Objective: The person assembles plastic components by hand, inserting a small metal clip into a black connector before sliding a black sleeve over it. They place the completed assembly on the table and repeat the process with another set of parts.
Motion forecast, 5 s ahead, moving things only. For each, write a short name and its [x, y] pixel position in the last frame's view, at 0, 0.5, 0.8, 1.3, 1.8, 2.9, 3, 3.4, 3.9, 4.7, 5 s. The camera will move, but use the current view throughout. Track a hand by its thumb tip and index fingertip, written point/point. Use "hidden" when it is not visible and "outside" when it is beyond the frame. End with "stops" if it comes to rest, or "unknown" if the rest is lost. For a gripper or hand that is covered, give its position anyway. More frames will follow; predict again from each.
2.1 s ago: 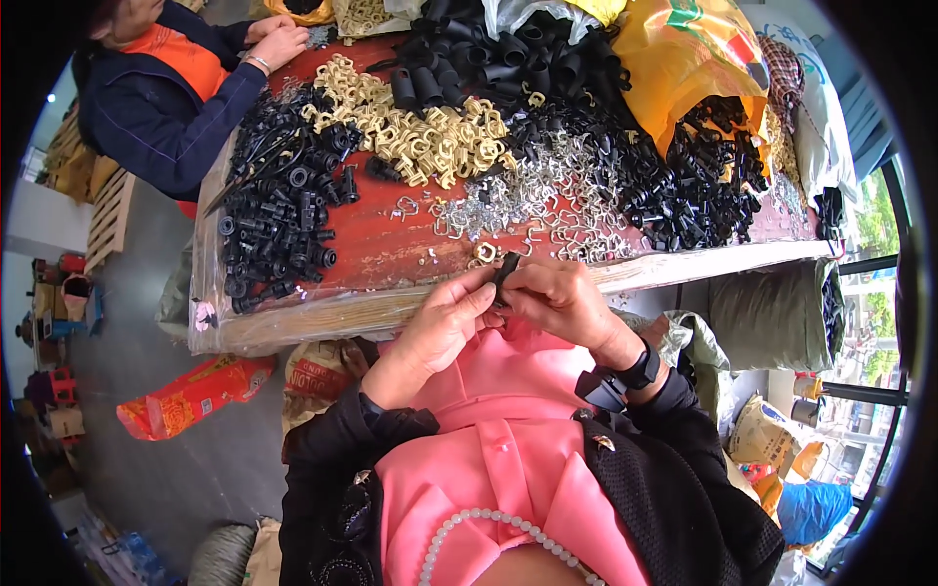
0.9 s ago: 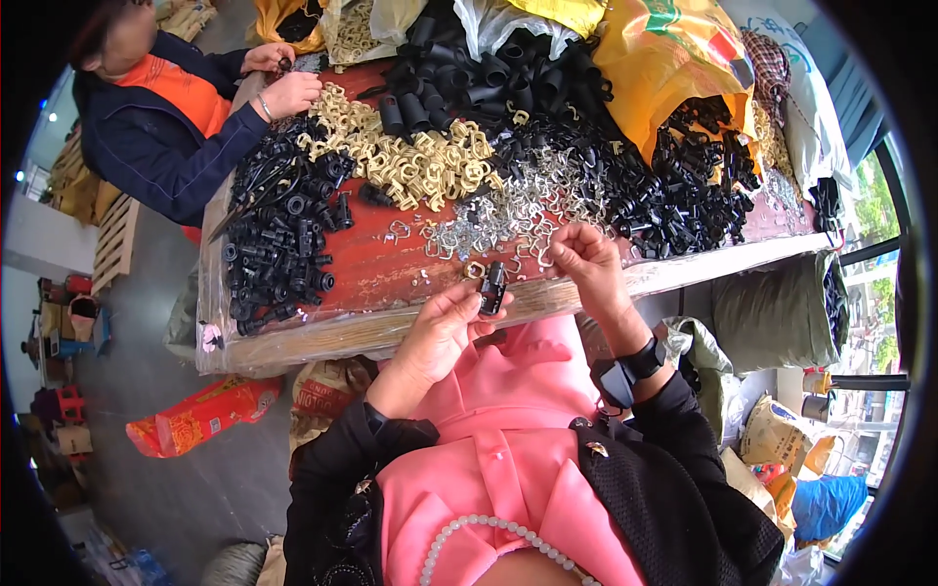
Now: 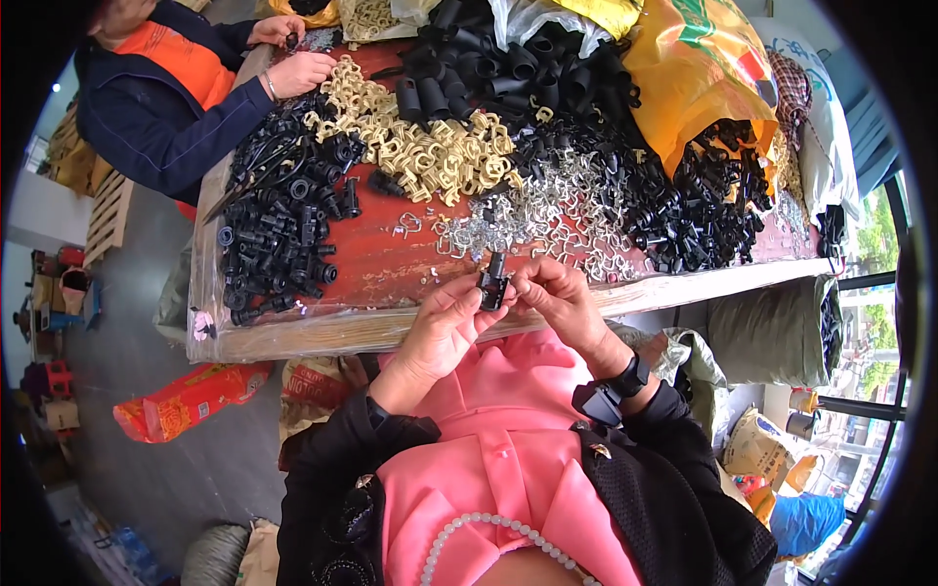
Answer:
black plastic connector: [492, 283] [505, 294] [508, 302] [495, 287] [498, 290] [511, 310] [514, 309] [503, 295] stops
small silver metal clip: [509, 292] [507, 306] [509, 312] [512, 291] hidden hidden hidden [506, 296] [510, 304] hidden hidden
left hand: [473, 294]/[493, 276] [484, 305]/[500, 287] [489, 313]/[505, 293] [475, 298]/[496, 283] [477, 306]/[487, 287] [496, 319]/[511, 302] [495, 319]/[509, 302] [482, 302]/[498, 294] [488, 312]/[504, 301] stops
right hand: [524, 281]/[519, 285] [523, 301]/[525, 306] [525, 308]/[527, 313] [528, 286]/[525, 295] [520, 302]/[524, 306] [527, 322]/[535, 319] [528, 320]/[535, 317] [516, 306]/[525, 302] [522, 318]/[531, 314] [511, 329]/[519, 324] [512, 333]/[519, 329]

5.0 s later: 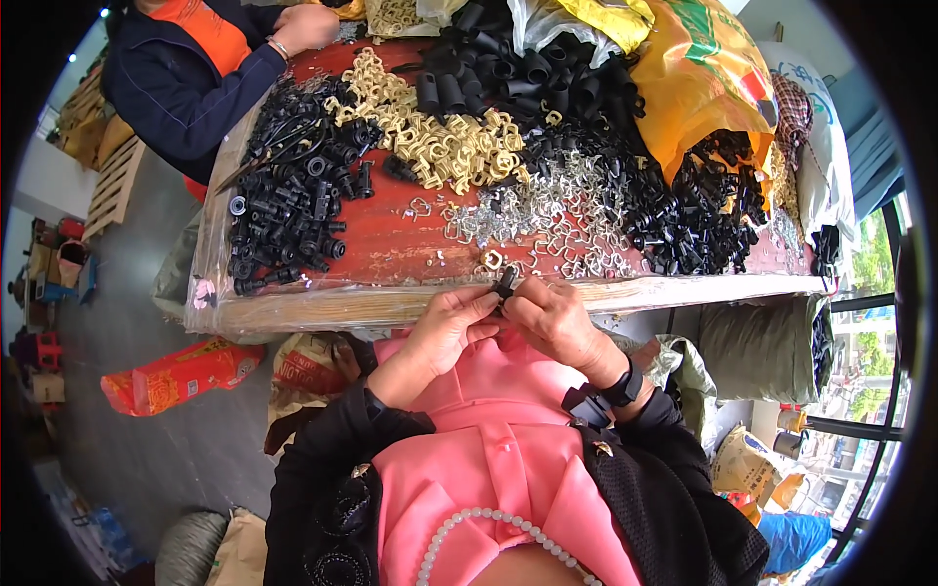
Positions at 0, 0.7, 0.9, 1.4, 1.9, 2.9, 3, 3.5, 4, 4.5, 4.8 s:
black plastic connector: [504, 286] [504, 289] [497, 285] [484, 281] [477, 278] [473, 269] [473, 270] [479, 276] [480, 273] [475, 280] [467, 265]
beige plastic clip: hidden hidden hidden hidden [538, 231] [488, 274] [489, 274] [506, 273] [482, 287] [475, 289] [465, 274]
left hand: [489, 296]/[503, 290] [486, 299]/[500, 293] [482, 294]/[495, 288] [467, 290]/[481, 283] [460, 286]/[473, 281] [459, 280]/[472, 271] [459, 282]/[472, 272] [464, 288]/[476, 278] [467, 288]/[480, 277] [465, 291]/[477, 286] [453, 273]/[466, 271]
right hand: [513, 317]/[520, 312] [507, 309]/[518, 299] [522, 271]/[528, 267] [523, 174]/[530, 167] [537, 229]/[533, 227] [492, 272]/[489, 267] [490, 275]/[487, 270] [518, 271]/[516, 267] [493, 281]/[494, 268] [535, 273]/[540, 258] [528, 264]/[529, 253]

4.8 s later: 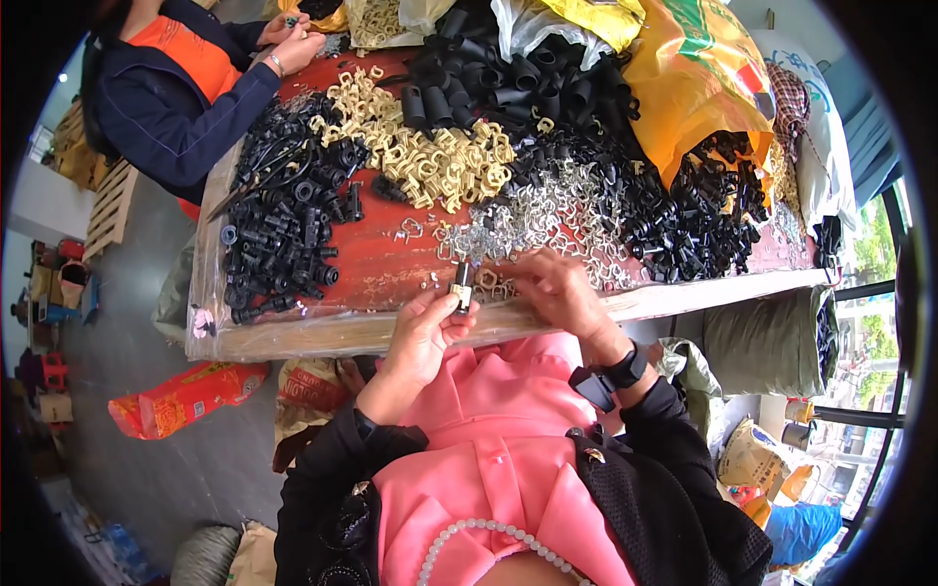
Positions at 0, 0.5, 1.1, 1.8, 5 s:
black plastic connector: [462, 287] [445, 280] [456, 281] [489, 282] [403, 275]
beige plastic clip: [460, 296] [447, 290] [457, 291] [487, 290] hidden
small black plastic piece: hidden hidden [535, 236] [501, 295] hidden
left hand: [448, 296]/[461, 292] [435, 291]/[447, 285] [444, 293]/[456, 285] [484, 297]/[493, 280] [405, 285]/[405, 268]
right hand: [524, 281]/[525, 270] [547, 191]/[551, 183] [542, 235]/[536, 220] [504, 305]/[505, 279] unknown

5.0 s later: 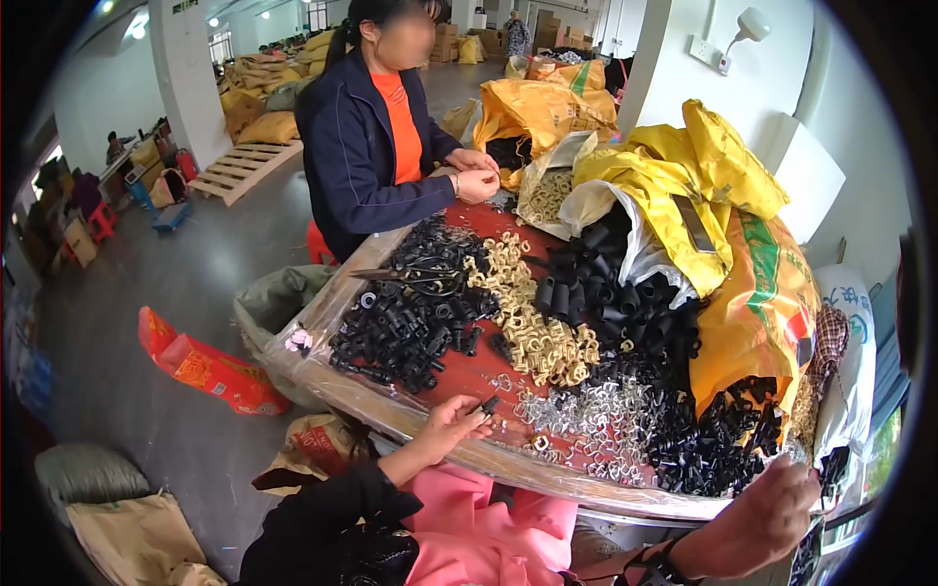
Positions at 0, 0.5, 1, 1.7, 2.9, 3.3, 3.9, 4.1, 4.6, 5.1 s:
left hand: [484, 416]/[488, 405] [482, 413]/[485, 402] [478, 414]/[484, 405] [475, 408]/[480, 400] [484, 410]/[488, 402] [482, 411]/[486, 402] [472, 403]/[475, 395] stops

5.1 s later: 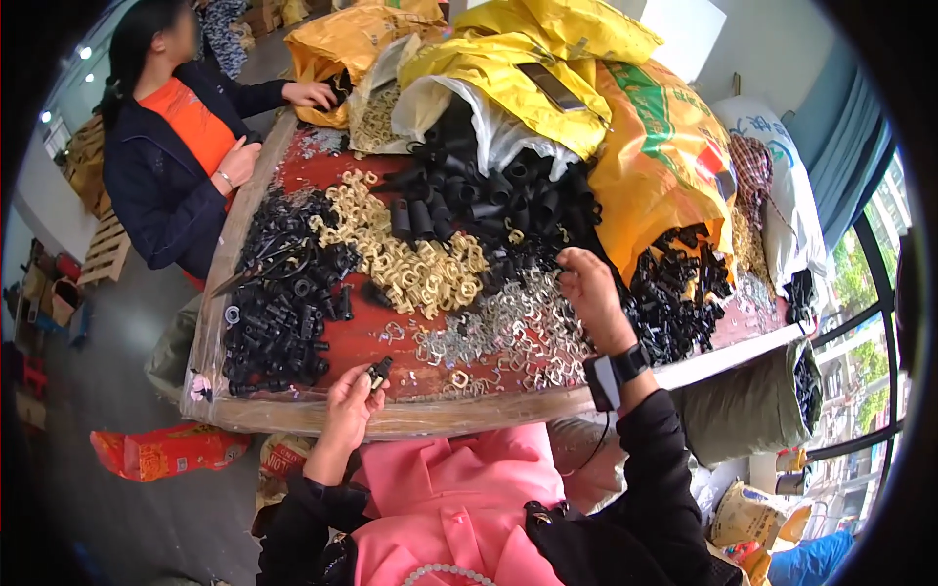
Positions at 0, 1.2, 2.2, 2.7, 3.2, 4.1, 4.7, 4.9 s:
black plastic connector: [378, 374] [400, 373] [450, 413] hidden hidden [450, 436] [434, 432] [437, 453]
black plastic sleeve: hidden [552, 315] [486, 412] [481, 442] [468, 422] [480, 449] [459, 445] [463, 465]
left hand: [364, 376]/[373, 367] [387, 375]/[398, 366] [434, 417]/[443, 409] [449, 439]/[456, 428] [449, 417]/[455, 411] [467, 451]/[454, 383] [420, 357]/[454, 342] [423, 374]/[465, 356]
right hand: [574, 251]/[566, 253] [560, 305]/[553, 302] [477, 433]/[477, 400] [474, 462]/[475, 426] [464, 440]/[460, 407] [483, 491]/[441, 417] [477, 477]/[434, 405] [493, 496]/[438, 419]

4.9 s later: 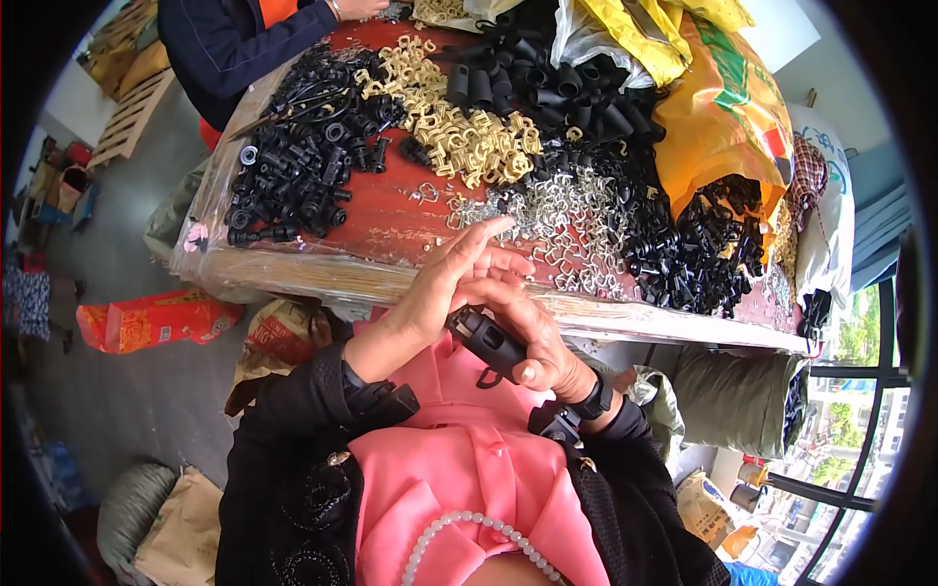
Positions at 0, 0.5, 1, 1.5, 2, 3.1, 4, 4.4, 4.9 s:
black plastic sleeve: [492, 343] [509, 337] [622, 360] hidden hidden hidden hidden hidden hidden
black plastic connector: hidden hidden hidden hidden [338, 220] [425, 238] [396, 229] [437, 263] [472, 297]
left hand: [470, 223]/[511, 224] [505, 239]/[549, 254] [380, 227]/[365, 191] [351, 231]/[349, 212] [350, 243]/[349, 227] [408, 242]/[413, 232] [379, 240]/[390, 228] [417, 269]/[434, 259] [458, 306]/[470, 302]
right hand: [524, 388]/[470, 284] [539, 353]/[486, 300] [638, 347]/[616, 340] [669, 380]/[676, 375] [414, 247]/[406, 223] [472, 243]/[476, 235] [469, 233]/[468, 227] [449, 275]/[453, 267] [477, 316]/[472, 306]

